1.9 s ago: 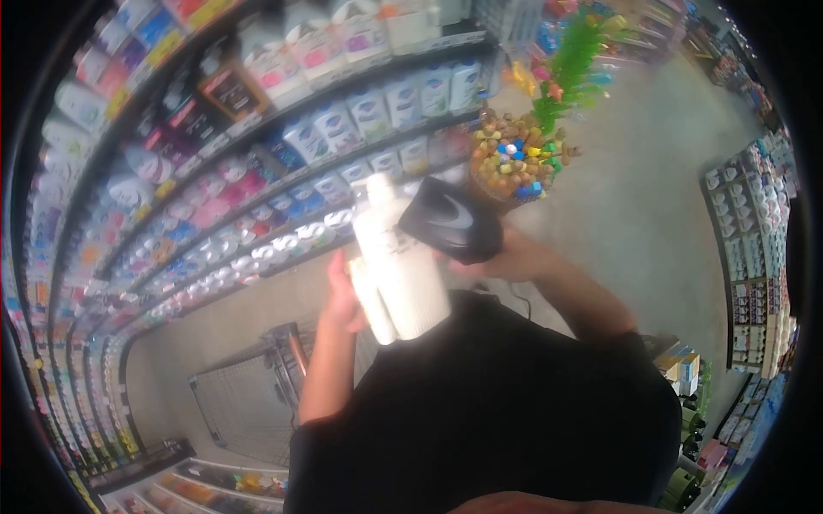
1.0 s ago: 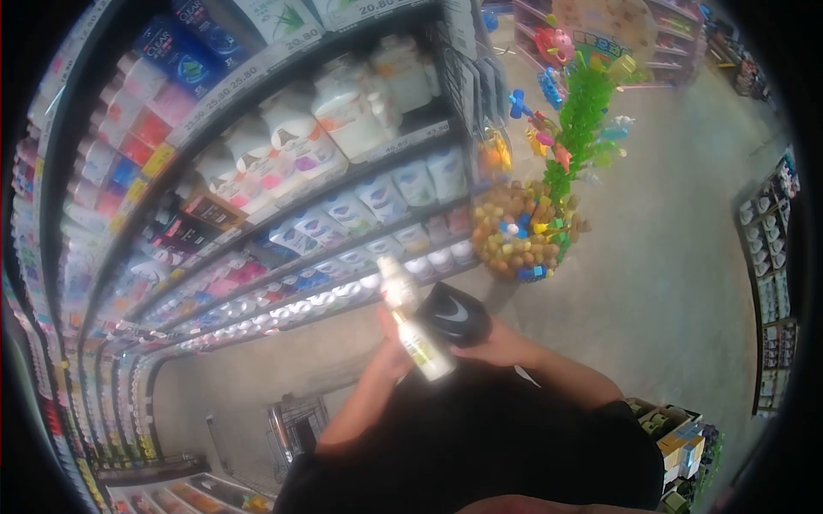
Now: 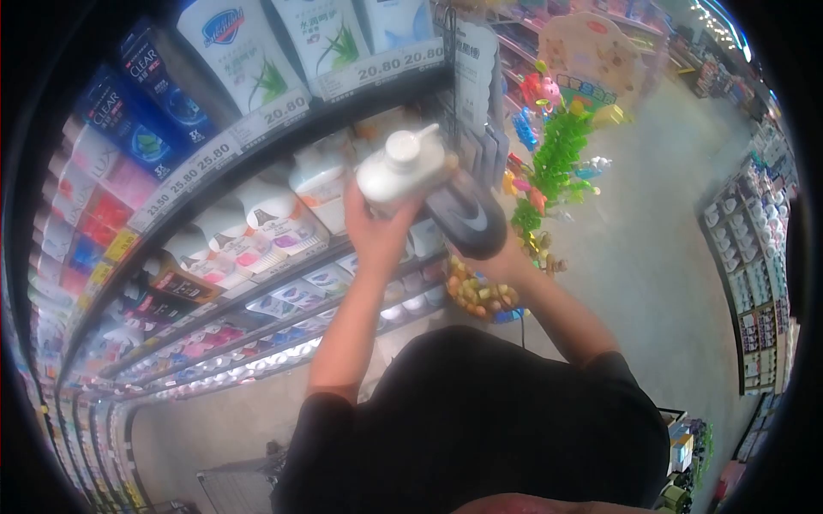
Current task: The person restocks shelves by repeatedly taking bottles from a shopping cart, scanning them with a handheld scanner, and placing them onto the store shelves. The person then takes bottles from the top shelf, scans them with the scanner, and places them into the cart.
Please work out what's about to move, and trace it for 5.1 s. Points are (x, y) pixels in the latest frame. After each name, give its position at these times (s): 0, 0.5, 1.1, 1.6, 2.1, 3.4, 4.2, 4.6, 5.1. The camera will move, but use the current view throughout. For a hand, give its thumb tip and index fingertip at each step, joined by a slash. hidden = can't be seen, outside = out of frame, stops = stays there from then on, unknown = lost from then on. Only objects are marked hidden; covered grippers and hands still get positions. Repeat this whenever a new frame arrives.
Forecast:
black handheld barcode scanner: (467, 215) (461, 198) (430, 193) (430, 169) (425, 167) (506, 255) (489, 304) (445, 374) (386, 478)
white pump bottle with orange label: (401, 173) (399, 155) (394, 146) (394, 134) (399, 137) (399, 156) stops
left hand: (419, 195)/(378, 165) (420, 175)/(372, 157) (413, 160)/(367, 139) (415, 155)/(375, 138) (408, 156)/(374, 136) (392, 152)/(374, 122) outside unknown
right hand: (454, 248)/(462, 191) (441, 229)/(450, 187) (413, 220)/(435, 154) (414, 209)/(429, 156) (411, 201)/(411, 173) (489, 278)/(490, 256) (486, 330)/(480, 322) (450, 397)/(444, 392) (402, 488)/(394, 484)

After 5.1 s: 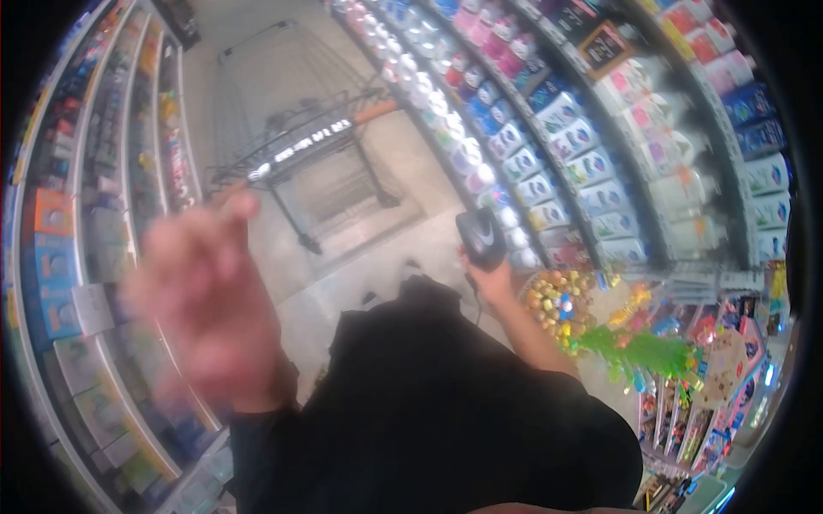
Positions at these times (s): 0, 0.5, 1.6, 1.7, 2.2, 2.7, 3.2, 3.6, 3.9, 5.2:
black handheld barcode scanner: (481, 238) (361, 93) (457, 105) (456, 110) (466, 341) (498, 348) (522, 349) (553, 345) (713, 325) (742, 327)
wire shopping cart: (302, 128) (283, 112) (346, 118) (343, 107) (365, 101) (376, 94) (368, 105) stops
left hand: (171, 389)/(184, 302) (271, 152)/(261, 146) (380, 161)/(366, 174) (379, 159)/(370, 176) (394, 164)/(379, 164) (425, 159)/(407, 159) (583, 167)/(594, 133) (777, 260)/(787, 259) unknown
right hand: (464, 258)/(465, 247) (369, 115)/(365, 94) (453, 134)/(465, 111) (454, 138)/(469, 115) (452, 353)/(461, 349) (483, 356)/(485, 356) (512, 355)/(512, 354) (541, 352)/(548, 347) (701, 324)/(717, 317) (735, 308)/(748, 306)

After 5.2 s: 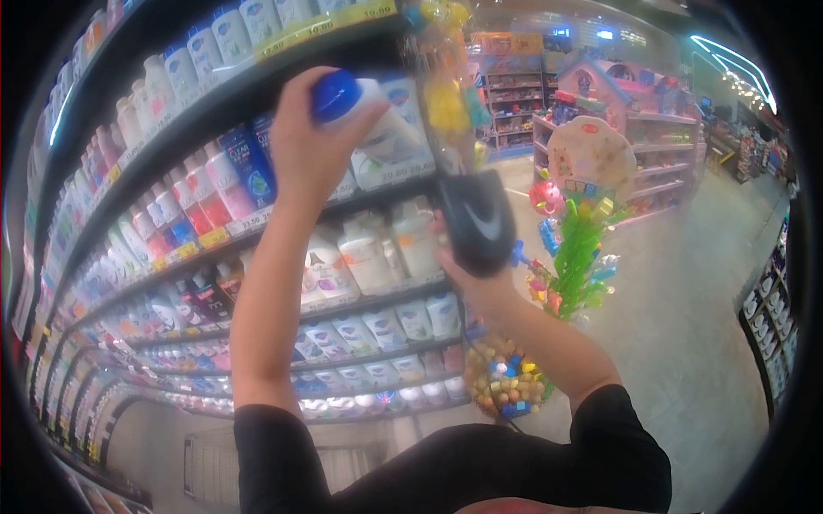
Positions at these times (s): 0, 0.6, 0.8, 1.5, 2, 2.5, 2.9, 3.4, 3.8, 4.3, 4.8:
black handheld barcode scanner: (477, 222) (454, 348) (447, 354) (447, 409) (445, 414) (448, 408) (406, 419) (269, 426) (262, 434) (303, 450) (298, 451)
white bottle with blue cap and blue label: (369, 118) (413, 370) (399, 372) (390, 396) (398, 398) (398, 398) (367, 413) (239, 452) (244, 475) (302, 466) (295, 461)
left hand: (376, 106)/(332, 74) (348, 332)/(351, 297) (364, 351)/(393, 335) (373, 369)/(408, 372) (381, 371)/(415, 376) (380, 369)/(411, 375) (338, 389)/(369, 389) (198, 449)/(216, 433) (224, 465)/(233, 469) (288, 458)/(292, 465) (286, 459)/(286, 465)
right hand: (442, 254)/(449, 215) (463, 377)/(435, 359) (438, 396)/(432, 358) (468, 417)/(453, 401) (465, 422)/(456, 409) (465, 418)/(447, 400) (424, 430)/(408, 413) (279, 445)/(274, 433) (268, 444)/(264, 433) (307, 462)/(302, 453) (300, 464)/(296, 452)

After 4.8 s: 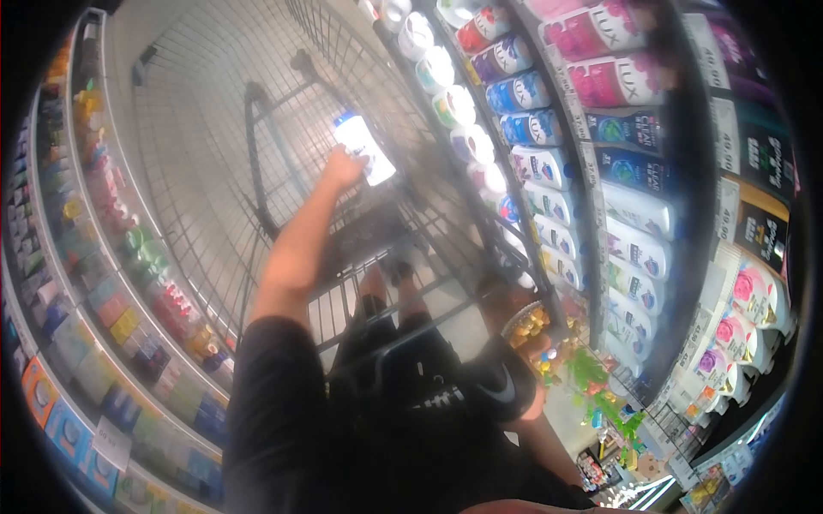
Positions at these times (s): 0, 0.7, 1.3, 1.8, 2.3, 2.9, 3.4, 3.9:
black handheld barcode scanner: (498, 382) (612, 431) (685, 507) hidden (706, 497) outside (573, 462) (573, 466)
white bottle with blue cap and green leaf label: hidden hidden hidden hidden hidden (687, 488) (600, 427) (590, 430)
left hand: (370, 155)/(351, 147) (581, 391)/(595, 359) unknown
right hand: (475, 393)/(487, 362) (589, 453)/(617, 422) (682, 504)/(691, 499) unknown

